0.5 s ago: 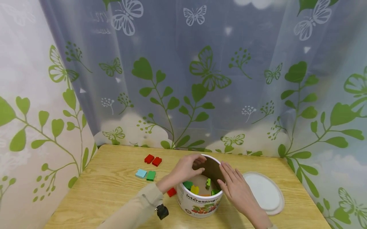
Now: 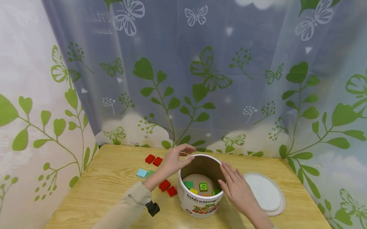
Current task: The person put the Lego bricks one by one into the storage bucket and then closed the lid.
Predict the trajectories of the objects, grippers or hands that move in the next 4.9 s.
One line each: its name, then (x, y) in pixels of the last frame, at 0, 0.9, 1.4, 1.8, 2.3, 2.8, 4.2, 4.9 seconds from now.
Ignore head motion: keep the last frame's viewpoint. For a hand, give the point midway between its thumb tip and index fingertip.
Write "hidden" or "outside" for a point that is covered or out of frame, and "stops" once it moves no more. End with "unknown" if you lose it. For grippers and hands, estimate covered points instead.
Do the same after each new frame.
light blue Lego brick: (142, 174) (142, 174) (142, 174) (142, 173) (142, 173) (145, 164) (182, 157) (199, 167)
left hand: (194, 152) (160, 157) (150, 165) (148, 169) (148, 171) (150, 162) (185, 156) (202, 166)

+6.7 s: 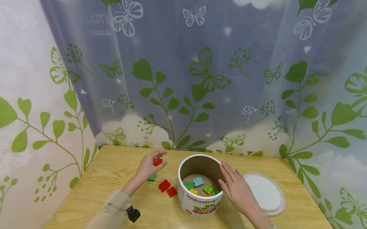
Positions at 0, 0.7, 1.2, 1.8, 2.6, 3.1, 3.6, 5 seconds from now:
green Lego brick: (153, 177) (151, 175) (152, 173) (156, 164) (175, 159) (194, 164) (200, 171) (209, 181)
left hand: (168, 155) (158, 171) (158, 171) (162, 162) (180, 157) (198, 163) (204, 170) (179, 155)

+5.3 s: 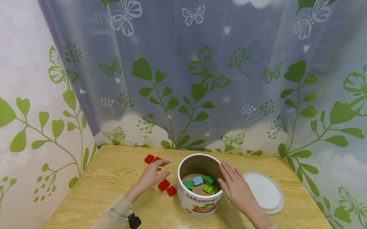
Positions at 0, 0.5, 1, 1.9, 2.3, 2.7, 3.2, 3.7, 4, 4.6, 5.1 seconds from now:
red Lego brick: (164, 184) (164, 184) (162, 180) (168, 160) (180, 159) (193, 163) (200, 170) (202, 190) stops
left hand: (171, 165) (168, 180) (166, 177) (171, 158) (182, 157) (194, 161) (201, 168) (201, 166) (196, 160) (178, 158) (175, 177)

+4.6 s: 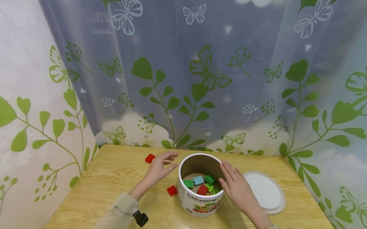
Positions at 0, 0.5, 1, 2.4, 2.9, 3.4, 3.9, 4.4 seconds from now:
red Lego brick: (172, 190) (172, 190) (172, 190) (173, 162) (189, 162) (196, 168) (196, 191) (196, 191)
left hand: (179, 158) (175, 177) (175, 187) (175, 160) (192, 160) (198, 165) (200, 164) (193, 158)

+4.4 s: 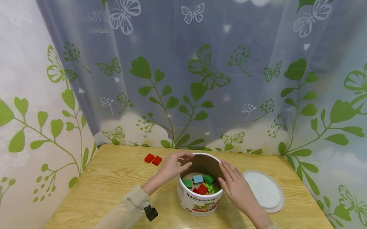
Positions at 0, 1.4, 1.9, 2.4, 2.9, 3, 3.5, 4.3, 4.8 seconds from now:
red Lego brick: (157, 160) (157, 160) (157, 159) (158, 160) (158, 161) (158, 161) (160, 160) (163, 158) (167, 160)
left hand: (192, 158) (163, 154) (161, 154) (160, 157) (161, 159) (161, 159) (162, 158) (166, 156) (170, 158)

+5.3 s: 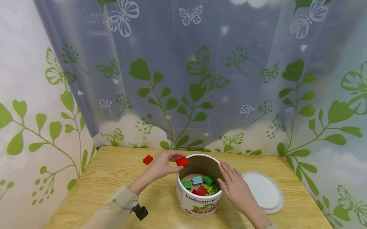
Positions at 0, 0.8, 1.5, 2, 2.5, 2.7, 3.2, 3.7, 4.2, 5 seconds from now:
red Lego brick: (182, 162) (196, 168) (192, 185) stops
red Lego brick: (148, 160) (148, 160) (148, 160) (148, 160) (148, 160) (148, 160) (148, 158) (148, 159) (155, 156) (175, 153)
left hand: (184, 160) (197, 166) (191, 156) (173, 151) (159, 153) (155, 153) (151, 155) (151, 157) (158, 155) (177, 152)

